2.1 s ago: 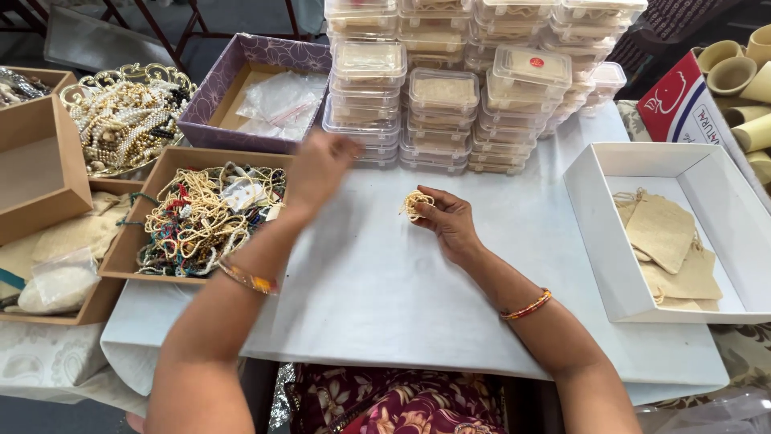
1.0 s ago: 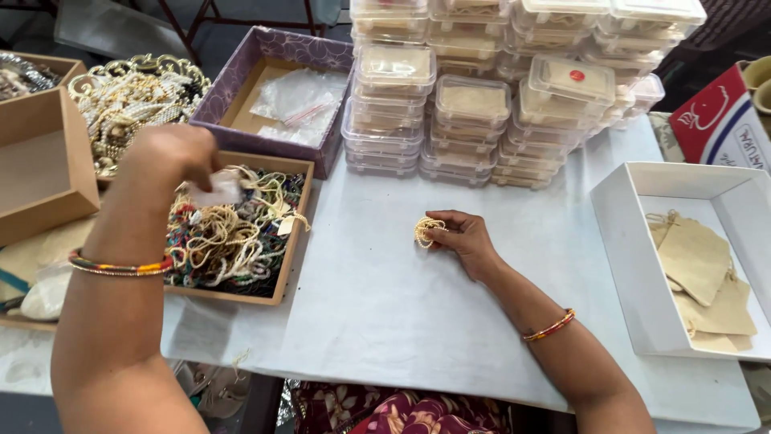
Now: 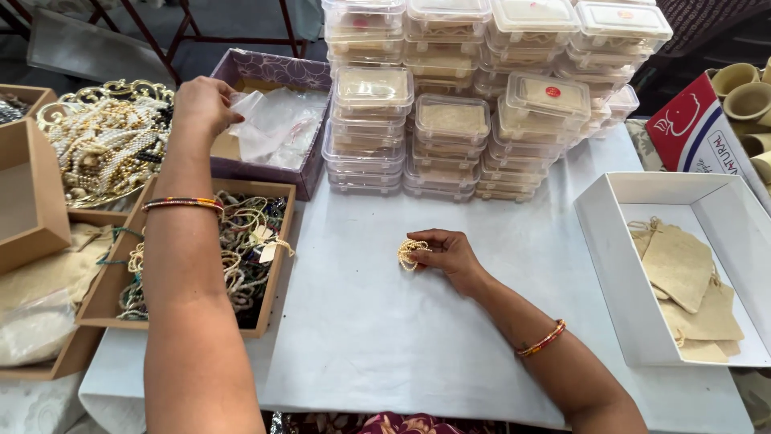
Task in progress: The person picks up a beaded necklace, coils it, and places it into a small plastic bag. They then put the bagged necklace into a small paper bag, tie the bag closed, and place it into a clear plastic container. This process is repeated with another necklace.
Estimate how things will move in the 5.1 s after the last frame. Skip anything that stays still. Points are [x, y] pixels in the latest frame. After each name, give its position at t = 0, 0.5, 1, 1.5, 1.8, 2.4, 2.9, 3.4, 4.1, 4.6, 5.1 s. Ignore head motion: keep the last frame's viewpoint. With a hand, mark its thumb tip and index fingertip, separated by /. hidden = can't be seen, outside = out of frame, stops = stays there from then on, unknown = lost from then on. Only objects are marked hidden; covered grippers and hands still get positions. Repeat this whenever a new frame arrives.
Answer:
cream beaded necklace: [412, 253] [418, 233] [455, 208] [447, 216] [426, 239] [418, 252] [410, 263] [408, 245] [410, 258] [404, 252] [415, 246]
small clear plastic bag: [259, 121] [370, 155] [397, 243] [398, 228] [407, 237] [409, 239] [403, 244] [405, 235] [397, 222] [403, 236] [408, 245]
left hand: [249, 121]/[236, 95] [366, 173]/[353, 155] [401, 238]/[387, 221] [406, 258]/[399, 251] [398, 233]/[397, 232] [402, 241]/[393, 226] [393, 238]/[401, 235] [398, 245]/[408, 230] [396, 240]/[397, 237] [400, 248]/[406, 234] [400, 251]/[412, 231]
right hand: [414, 253]/[407, 237] [415, 240]/[416, 222] [455, 212]/[463, 195] [447, 219]/[452, 201] [431, 243]/[428, 221] [419, 251]/[410, 239] [413, 265]/[407, 257] [415, 256]/[413, 244] [413, 259]/[409, 248] [410, 258]/[405, 246] [414, 247]/[427, 227]

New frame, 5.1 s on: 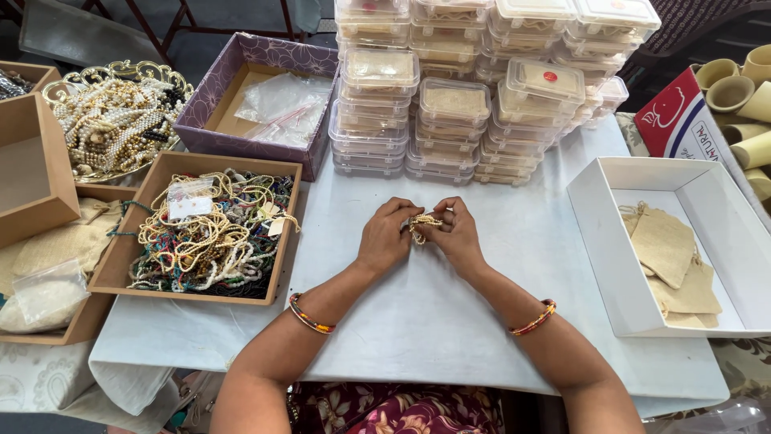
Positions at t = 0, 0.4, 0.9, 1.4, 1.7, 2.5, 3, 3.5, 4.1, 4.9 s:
left hand: [408, 229]/[420, 210] [409, 231]/[423, 208] [409, 226]/[417, 201] [411, 219]/[409, 190] [411, 220]/[405, 182] [410, 220]/[400, 187] [413, 221]/[414, 193] [412, 219]/[405, 188] stops
right hand: [421, 226]/[433, 208] [419, 223]/[421, 213] [421, 217]/[432, 211] [420, 217]/[426, 212] [416, 220]/[424, 213] [420, 217]/[420, 199] [419, 219]/[428, 212] [423, 220]/[426, 212] stops

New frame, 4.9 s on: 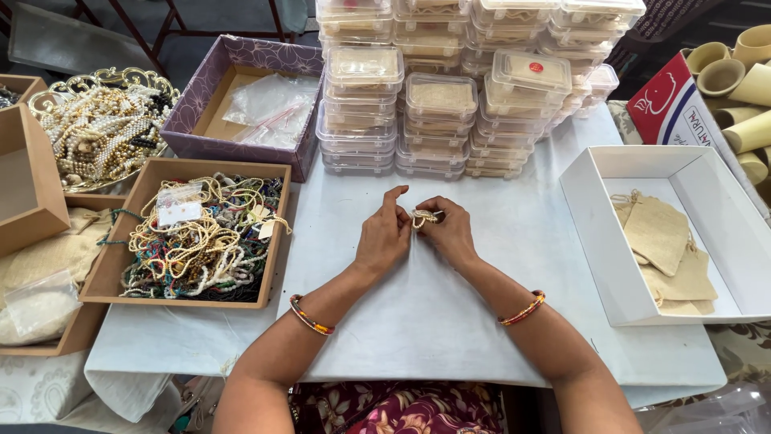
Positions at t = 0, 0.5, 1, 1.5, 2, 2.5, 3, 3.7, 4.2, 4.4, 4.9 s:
cream beaded necklace: [423, 218] [422, 213] [420, 212] [421, 207] [414, 213] [415, 197] [414, 199] [405, 195] [410, 203] [408, 210] [413, 219]
small clear plastic bag: [419, 219] [418, 217] [415, 214] [416, 210] [414, 218] [413, 205] [411, 208] [406, 205] [409, 205] [408, 211] [413, 216]
left hand: [408, 222]/[403, 186] [407, 223]/[400, 185] [405, 219]/[396, 188] [405, 217]/[395, 184] [404, 209]/[398, 183] [412, 216]/[411, 193] [404, 204]/[412, 190] [404, 204]/[396, 191] [417, 217]/[407, 185] [417, 223]/[414, 184] [406, 203]/[419, 194]
right hand: [417, 221]/[417, 208] [418, 216]/[415, 206] [417, 218]/[417, 203] [417, 214]/[426, 197] [420, 212]/[420, 205] [425, 218]/[421, 203] [429, 219]/[432, 206] [423, 216]/[434, 205] [428, 211]/[431, 193] [418, 225]/[419, 206] [415, 222]/[416, 206]

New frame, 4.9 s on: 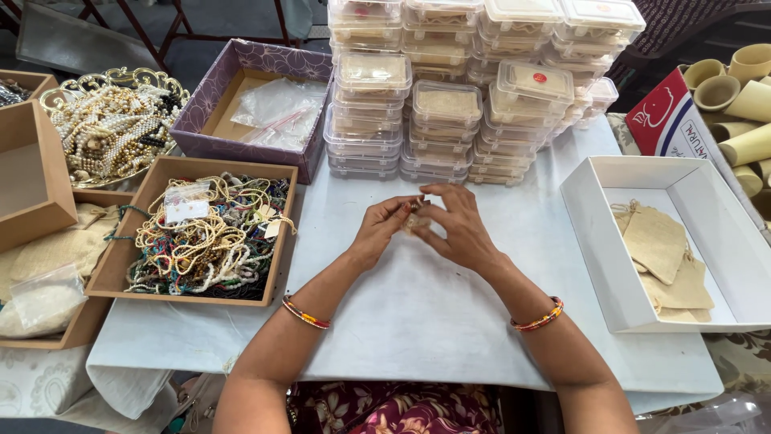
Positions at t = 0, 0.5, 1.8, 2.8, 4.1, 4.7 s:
left hand: [408, 206]/[421, 197] [410, 206]/[425, 199] [414, 209]/[420, 210] [412, 206]/[421, 202] [415, 212]/[422, 210] [416, 214]/[421, 213]
right hand: [418, 225]/[419, 209] [412, 228]/[424, 216] [431, 213]/[429, 208] [421, 219]/[426, 211] [416, 223]/[419, 216] [424, 223]/[428, 212]

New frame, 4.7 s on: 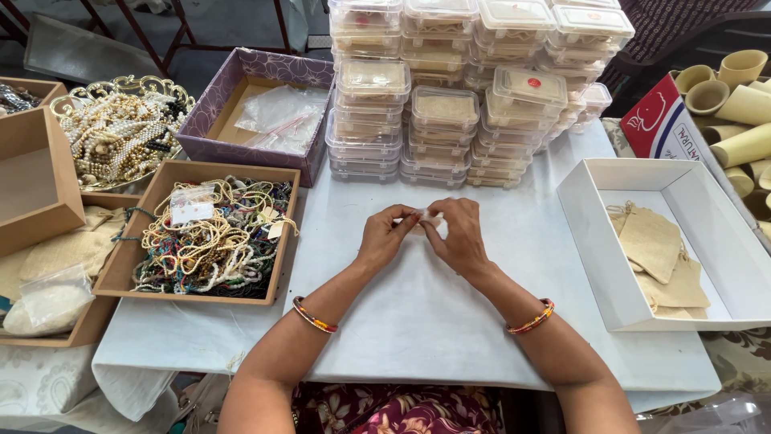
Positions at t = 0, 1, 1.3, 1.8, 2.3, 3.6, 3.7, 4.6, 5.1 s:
cream beaded necklace: hidden [422, 230] [423, 235] [420, 224] [416, 215] [460, 220] [455, 219] hidden hidden
small clear plastic bag: [428, 219] [422, 222] [422, 227] [420, 221] [410, 215] [460, 214] [455, 213] hidden hidden
beige drawstring pouch: [649, 242] [649, 242] [649, 242] [649, 242] [645, 228] [426, 207] [427, 208] [413, 208] [417, 222]
left hand: [416, 216]/[421, 216] [418, 217]/[419, 215] [419, 220]/[420, 212] [413, 215]/[411, 209] [414, 220]/[416, 211] [423, 235]/[420, 227] [421, 232]/[419, 227] [417, 240]/[430, 219] [399, 264]/[382, 219]
right hand: [424, 225]/[428, 214] [431, 216]/[427, 214] [430, 218]/[426, 212] [432, 221]/[429, 213] [646, 255]/[649, 238] [475, 209]/[480, 199] [470, 213]/[475, 197] [433, 231]/[437, 229] [458, 250]/[457, 208]

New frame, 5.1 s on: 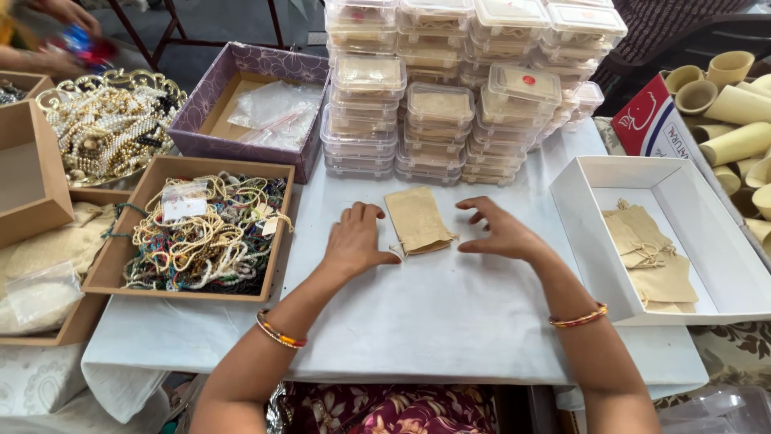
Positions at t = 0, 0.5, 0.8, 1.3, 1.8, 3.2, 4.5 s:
beige drawstring pouch: [418, 219] [421, 218] [423, 230] [421, 231] [451, 212] [416, 237] [419, 241]
left hand: [400, 262]/[382, 216] [378, 231]/[374, 227] [352, 252]/[352, 248] [409, 198]/[408, 200] [420, 179]/[414, 180] [426, 278]/[418, 253] [413, 224]/[401, 237]
right hand: [459, 248]/[458, 206] [471, 234]/[469, 230] [503, 262]/[503, 261] [423, 269]/[426, 237] [455, 213]/[449, 190] [430, 274]/[432, 253] [420, 235]/[418, 230]

